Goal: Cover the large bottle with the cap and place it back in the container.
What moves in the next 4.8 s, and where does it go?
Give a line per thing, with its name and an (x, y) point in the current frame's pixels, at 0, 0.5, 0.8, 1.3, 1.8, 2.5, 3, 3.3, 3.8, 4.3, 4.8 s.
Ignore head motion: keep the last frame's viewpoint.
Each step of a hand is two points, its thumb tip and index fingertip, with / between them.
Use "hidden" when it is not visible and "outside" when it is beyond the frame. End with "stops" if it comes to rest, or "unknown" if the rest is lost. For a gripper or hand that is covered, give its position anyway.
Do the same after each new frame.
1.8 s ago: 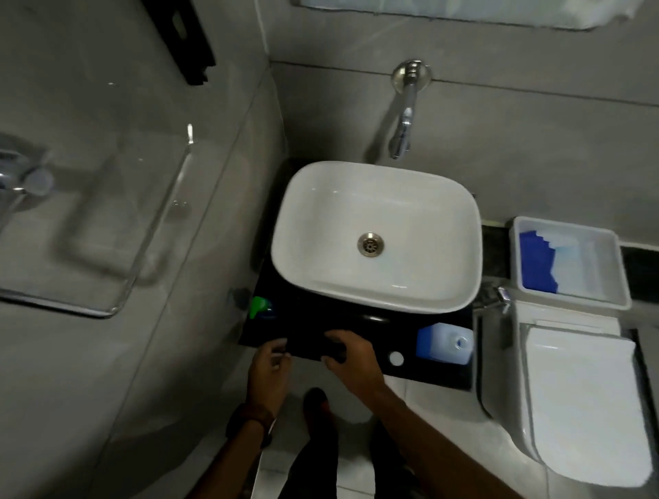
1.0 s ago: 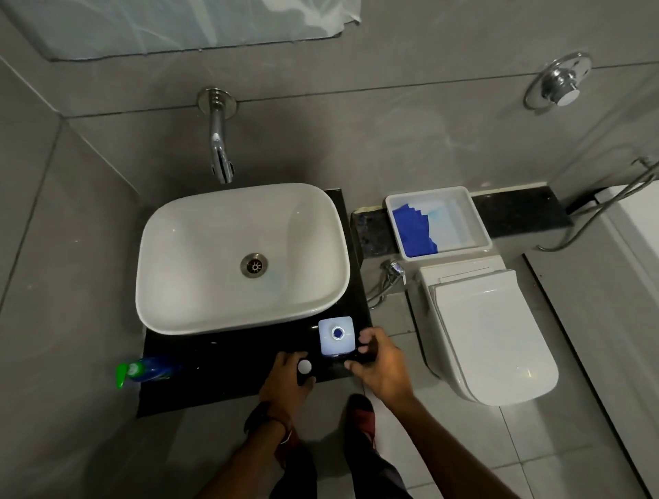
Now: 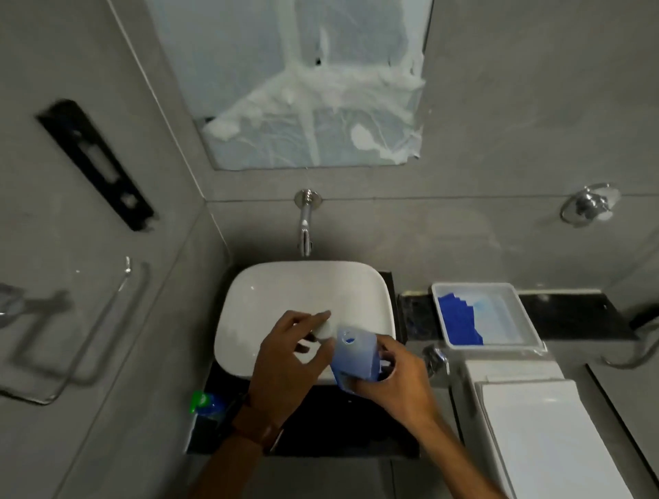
large bottle of blue liquid: (354, 359) (329, 285) (321, 268) (325, 256) (334, 273) (370, 368) (380, 406) (380, 408) (379, 411) (386, 411) (457, 356)
small white bottle cap: (315, 335) (310, 239) (310, 208) (320, 190) (330, 216) (371, 343) (384, 397) (385, 399) (383, 400) (389, 402) (470, 345)
left hand: (332, 341)/(326, 314) (321, 250)/(315, 218) (301, 231)/(312, 186) (284, 181)/(288, 160) (311, 222)/(309, 187) (357, 370)/(363, 354) (371, 413)/(372, 394) (372, 416)/(371, 395) (364, 429)/(355, 392) (374, 425)/(372, 392) (455, 366)/(452, 342)
right hand: (345, 383)/(361, 339) (322, 308)/(330, 264) (317, 292)/(326, 241) (312, 284)/(333, 215) (327, 300)/(338, 235) (366, 386)/(377, 334) (377, 430)/(388, 392) (377, 433)/(386, 391) (383, 437)/(396, 393) (387, 427)/(394, 402) (463, 373)/(470, 358)

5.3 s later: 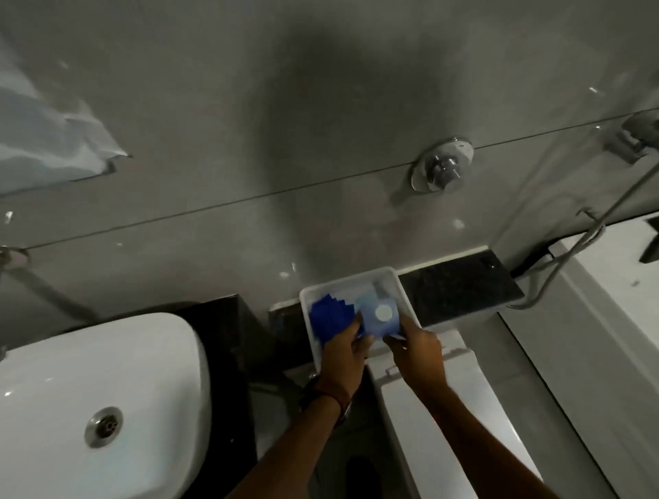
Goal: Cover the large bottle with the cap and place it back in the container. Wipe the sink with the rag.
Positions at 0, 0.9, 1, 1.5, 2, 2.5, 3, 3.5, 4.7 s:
large bottle of blue liquid: (378, 318) (381, 297) stops
small white bottle cap: (383, 313) (386, 282) stops
blue rag: (331, 317) (331, 317) (331, 317) (332, 315) (317, 330) (255, 450) (217, 489) (210, 498) outside
left hand: (371, 335)/(370, 319) (369, 303)/(360, 291) (344, 309)/(334, 297) (313, 338)/(312, 326) (294, 367)/(280, 344) outside/(199, 494) outside outside outside
right hand: (386, 338)/(385, 326) (391, 319)/(396, 305) (382, 334)/(381, 325) (324, 342)/(333, 326) (325, 340)/(324, 337) (264, 458)/(260, 442) outside/(215, 482) outside outside

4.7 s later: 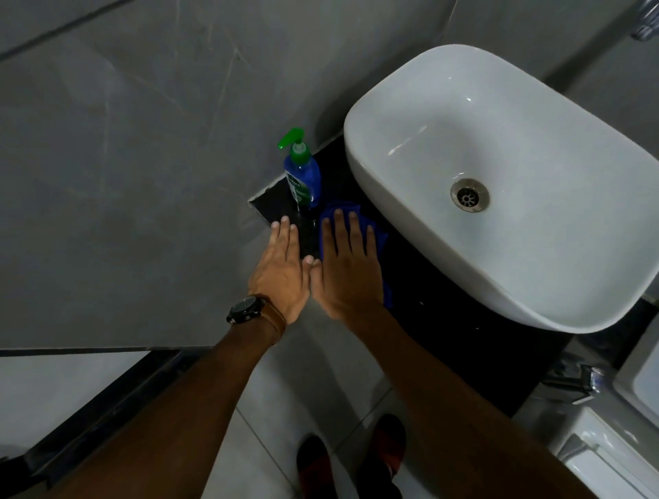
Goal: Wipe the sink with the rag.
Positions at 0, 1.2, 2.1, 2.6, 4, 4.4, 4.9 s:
blue rag: (352, 242) (452, 347) (614, 360) (608, 375) (357, 207) (352, 204) (370, 279)
left hand: (306, 256)/(288, 227) (301, 256)/(288, 228) (299, 254)/(286, 226) (302, 254)/(287, 226) (304, 243)/(287, 222) (302, 246)/(288, 223) (308, 272)/(297, 243)
right hand: (314, 258)/(331, 221) (371, 334)/(393, 295) (517, 324)/(551, 306) (500, 334)/(536, 314) (326, 235)/(342, 198) (322, 231)/(339, 193) (316, 299)/(317, 257)

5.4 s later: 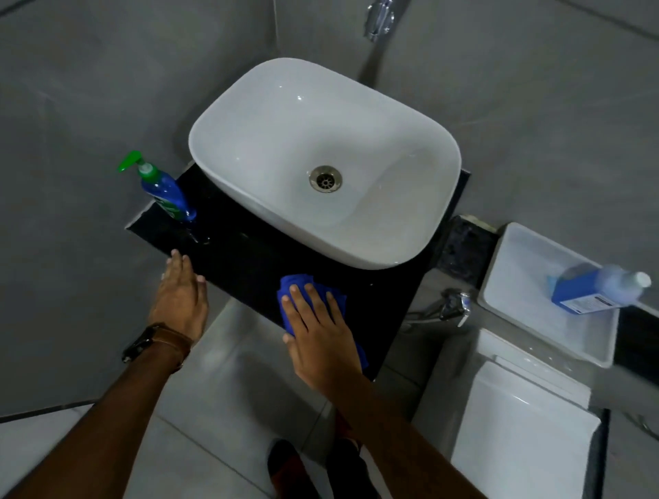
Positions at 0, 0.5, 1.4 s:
blue rag: (315, 309) (388, 321) (539, 267)
left hand: (198, 279)/(181, 258) (262, 292)/(249, 271) (511, 279)/(506, 257)
right hand: (289, 336)/(291, 297) (362, 333)/(368, 307) (520, 281)/(535, 255)

